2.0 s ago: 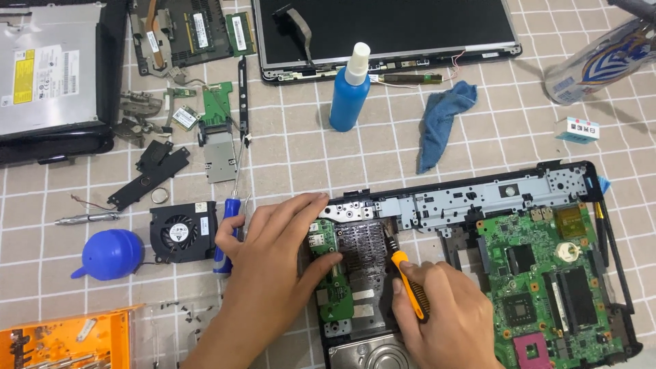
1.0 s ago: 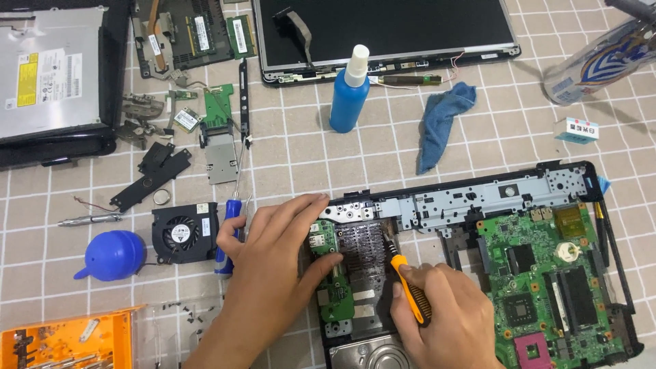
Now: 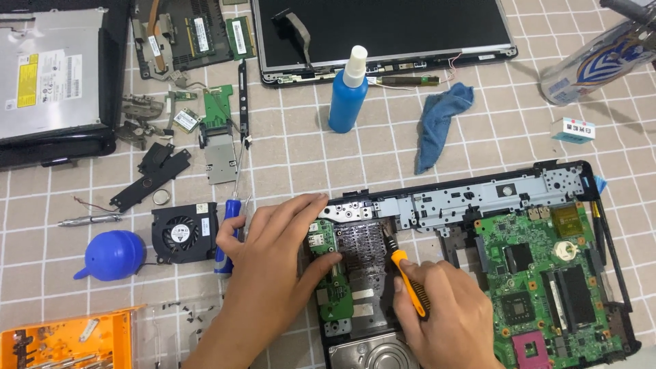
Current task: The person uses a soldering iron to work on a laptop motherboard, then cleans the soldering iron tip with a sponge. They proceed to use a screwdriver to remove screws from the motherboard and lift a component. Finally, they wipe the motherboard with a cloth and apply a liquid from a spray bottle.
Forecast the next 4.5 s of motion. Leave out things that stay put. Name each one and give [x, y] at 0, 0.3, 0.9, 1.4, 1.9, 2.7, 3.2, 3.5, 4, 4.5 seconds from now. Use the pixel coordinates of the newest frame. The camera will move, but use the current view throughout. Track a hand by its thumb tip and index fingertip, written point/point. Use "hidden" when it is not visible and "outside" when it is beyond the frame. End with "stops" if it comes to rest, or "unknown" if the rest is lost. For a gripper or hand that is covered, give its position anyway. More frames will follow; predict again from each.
orange and black screwdriver: [404, 268] [403, 269] [453, 269] [402, 330] [332, 311] [343, 314] [349, 318] [333, 274] [357, 286] [486, 227]
blue cleaning cloth: [438, 121] [438, 121] [438, 121] [438, 121] [433, 123] [371, 189] [381, 180] [430, 96] [427, 109] [427, 109]
left hand: [337, 253]/[325, 199] [338, 252]/[324, 199] [337, 251]/[323, 201] outside/[430, 332] [334, 321]/[359, 296] [362, 325]/[364, 290] [366, 325]/[388, 291] [346, 283]/[361, 254] [346, 289]/[365, 296] [275, 262]/[292, 303]
right hand: [401, 283]/[408, 271] [399, 283]/[405, 271] [468, 286]/[467, 265] [433, 320]/[391, 322] [456, 184]/[441, 153] [389, 290]/[392, 271] [432, 228]/[428, 225] [480, 187]/[502, 100] [378, 272]/[359, 266] [513, 191]/[481, 155]

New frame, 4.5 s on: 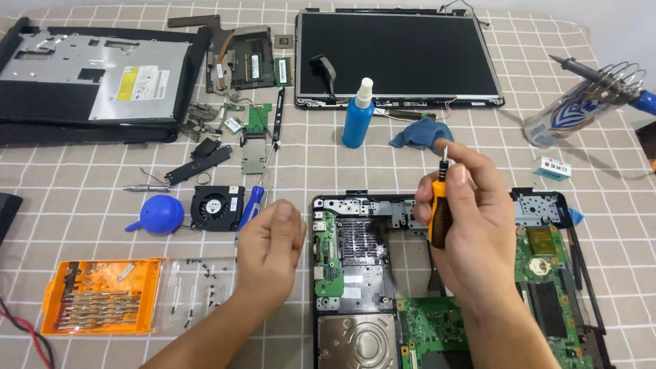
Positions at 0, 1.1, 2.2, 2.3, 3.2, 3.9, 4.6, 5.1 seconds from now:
orange and black screwdriver: [440, 198] [523, 266] outside outside [624, 319] [616, 300] [594, 276] [632, 251]
laptop base with green motherboard: [451, 282] [456, 284] [471, 289] [471, 289] [467, 283] [472, 273] [443, 259] [445, 261]
left hand: [285, 208]/[292, 247] outside outside/[471, 364] [410, 320]/[423, 278] [350, 251]/[321, 196] [330, 231]/[300, 178] [323, 222]/[298, 178] [371, 297]/[404, 287]
right hand: [456, 168]/[439, 147] [514, 274]/[505, 236] [643, 294]/[649, 305] outside [589, 294]/[605, 327] [592, 279]/[607, 311] [575, 254]/[579, 282] [609, 228]/[621, 234]

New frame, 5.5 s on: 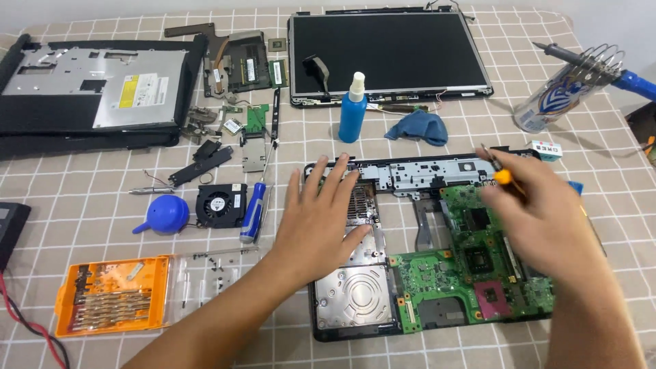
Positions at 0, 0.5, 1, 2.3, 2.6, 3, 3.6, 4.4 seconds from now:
orange and black screwdriver: [505, 179] [418, 120] [373, 186] [439, 151] [520, 130] [524, 154] [488, 162] [440, 153]
blue cleaning cloth: [419, 128] [403, 125] [362, 194] [410, 180] [430, 132] stops
blue spray bottle: [353, 113] [353, 113] [353, 113] [353, 113] [353, 113] [353, 113] [326, 112] [272, 205]
left hand: [370, 226]/[356, 172] [349, 210]/[341, 158] [350, 213]/[339, 152] [353, 214]/[337, 150] [356, 215]/[341, 151] [381, 204]/[352, 147] [348, 99]/[300, 65] [246, 156]/[262, 126]
right hand: [487, 186]/[481, 148] [415, 131]/[413, 114] [372, 197]/[369, 183] [414, 151]/[416, 144] [508, 114]/[491, 96] [519, 160]/[487, 111] [494, 169]/[483, 134] [450, 156]/[436, 138]

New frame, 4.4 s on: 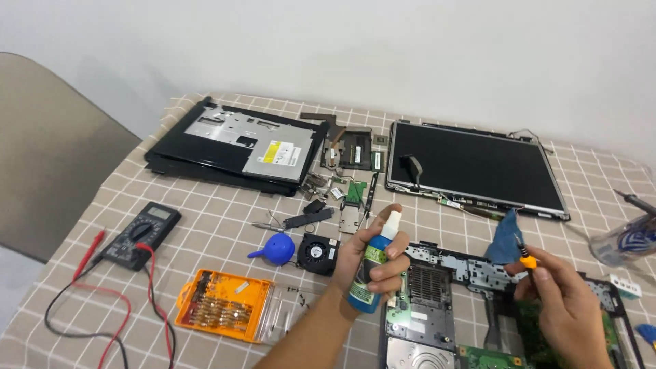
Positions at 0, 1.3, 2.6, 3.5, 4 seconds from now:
orange and black screwdriver: [530, 263] [485, 255] [477, 291] [506, 289] [492, 296]
blue spray bottle: [373, 266] [371, 277] [414, 282] [480, 309] [472, 309]
left hand: [381, 227]/[398, 209] [410, 275]/[416, 229] [438, 279]/[417, 227] [431, 272]/[434, 245] [426, 283]/[449, 264]
right hand: [540, 268]/[526, 249] [487, 265]/[481, 242] [450, 310]/[449, 268] [474, 295]/[461, 248] [463, 304]/[455, 261]

